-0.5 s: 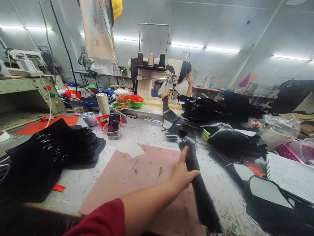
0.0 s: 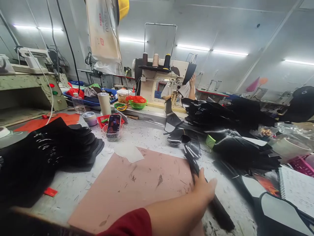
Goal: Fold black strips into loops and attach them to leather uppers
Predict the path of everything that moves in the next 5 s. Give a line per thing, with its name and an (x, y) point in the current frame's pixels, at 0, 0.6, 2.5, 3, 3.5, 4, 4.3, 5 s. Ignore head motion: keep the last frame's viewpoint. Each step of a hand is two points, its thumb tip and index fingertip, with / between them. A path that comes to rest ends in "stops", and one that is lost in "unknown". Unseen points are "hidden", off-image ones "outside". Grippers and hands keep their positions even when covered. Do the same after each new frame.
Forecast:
black zipper: (206, 188) (142, 221) (135, 218) stops
black leather upper: hidden hidden (191, 184) (151, 172) (147, 163) (149, 174) (144, 181) (152, 182)
left hand: (217, 180)/(203, 170) (114, 213)/(118, 208) (137, 169)/(133, 143) (153, 162)/(155, 160) unknown

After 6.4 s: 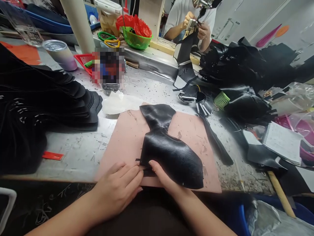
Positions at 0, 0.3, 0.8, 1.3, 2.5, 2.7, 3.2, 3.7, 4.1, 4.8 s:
black zipper: (149, 172) (147, 172) (147, 172) (157, 171) (164, 169) (163, 169) (168, 169) (169, 169) (176, 169) (169, 166)
black leather upper: (166, 144) (166, 145) (166, 146) (166, 141) (167, 141) (166, 141) (165, 138) (163, 138) (163, 137) (162, 135)
left hand: (140, 184)/(146, 175) (139, 182)/(143, 178) (139, 183)/(139, 180) (145, 183)/(140, 180) (159, 182)/(157, 166) (161, 189)/(159, 167) (159, 184)/(161, 168) (162, 182)/(166, 166) (165, 182)/(168, 166) (172, 182)/(177, 172)

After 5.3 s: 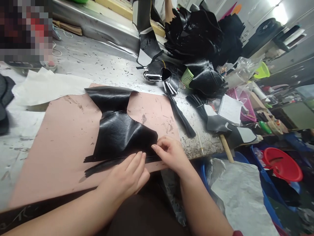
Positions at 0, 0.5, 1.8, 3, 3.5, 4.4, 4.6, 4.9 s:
black zipper: (125, 158) (124, 153) (106, 175) (123, 180) (118, 182) (118, 177) (117, 177) (114, 176)
black leather upper: (119, 125) (124, 121) (118, 133) (129, 139) (125, 139) (126, 136) (125, 136) (124, 135)
left hand: (142, 170)/(142, 170) (141, 172)/(145, 168) (137, 171)/(134, 165) (151, 173)/(143, 156) (147, 176)/(138, 150) (148, 175)/(142, 159) (151, 175)/(142, 156) (146, 172)/(138, 158)
right hand: (153, 145)/(158, 153) (155, 147)/(158, 154) (145, 182)/(136, 182) (156, 177)/(155, 158) (152, 183)/(148, 158) (150, 174)/(151, 177) (152, 174)/(155, 178) (154, 176)/(154, 178)

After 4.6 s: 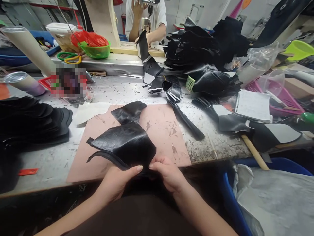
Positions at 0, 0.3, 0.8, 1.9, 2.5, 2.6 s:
black zipper: (122, 164) (121, 164) (123, 166) (153, 160) (146, 159) (146, 160)
black leather upper: (128, 136) (128, 136) (127, 137) (140, 132) stops
white marking pen: (213, 148) (213, 148) (213, 148) (212, 148) (170, 155) (169, 155)
left hand: (144, 164)/(142, 153) (144, 164)/(140, 155) (143, 164)/(141, 158) (149, 164)/(153, 171) (150, 169)/(151, 174) (150, 170)/(151, 175)
right hand: (149, 166)/(152, 169) (149, 166)/(151, 169) (144, 167)/(149, 169) (214, 149)/(213, 145) (165, 160)/(161, 164) (165, 159)/(161, 164)

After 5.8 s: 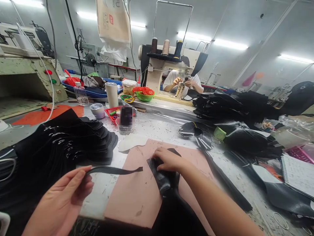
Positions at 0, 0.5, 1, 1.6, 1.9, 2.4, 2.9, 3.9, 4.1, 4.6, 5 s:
black leather upper: (172, 197) (174, 201) (195, 229) outside outside outside outside outside outside outside outside
narrow black strip: (114, 170) (146, 144) (182, 172) (183, 176) (187, 182) (190, 179) (189, 180) (190, 182) (190, 183) (187, 186) (190, 186)
left hand: (87, 167)/(89, 168) (135, 131)/(133, 131) (174, 183)/(176, 182) (171, 185)/(167, 179) (180, 193)/(177, 186) (186, 200)/(184, 189) (186, 202)/(181, 188) (188, 211)/(185, 194) (184, 209)/(184, 203) (179, 220)/(179, 221) (185, 223)/(179, 223)
right hand: (159, 168)/(153, 159) (164, 164)/(162, 160) (167, 204)/(171, 210) outside (182, 210)/(180, 212) (187, 203)/(190, 209) (186, 204)/(189, 209) (190, 204)/(193, 210) (189, 209)/(191, 218) (189, 212)/(195, 223) (193, 216)/(197, 220)

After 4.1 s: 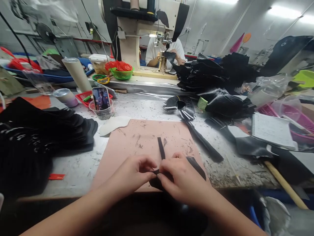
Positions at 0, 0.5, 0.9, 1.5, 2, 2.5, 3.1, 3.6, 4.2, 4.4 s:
black leather upper: (183, 208) (180, 206) (184, 206) (183, 206) (185, 204) (187, 200) (186, 193) (186, 200) stops
narrow black strip: (162, 153) (161, 156) (163, 156) (165, 153) (168, 153) (170, 156) (170, 166) (174, 166) stops
left hand: (156, 175)/(157, 170) (152, 185)/(152, 186) (157, 186)/(153, 187) (157, 183)/(156, 187) (161, 184)/(164, 183) (167, 178)/(162, 182) (168, 172)/(163, 177) (172, 173)/(167, 175) (169, 176)/(170, 174) (177, 171)/(171, 174)
right hand: (161, 175)/(162, 180) (161, 177)/(166, 183) (164, 179)/(168, 180) (167, 178)/(168, 182) (172, 174)/(170, 178) (175, 171)/(180, 181) (179, 165)/(184, 170) (178, 171)/(184, 175) (179, 170)/(184, 174) (180, 173)/(183, 175)

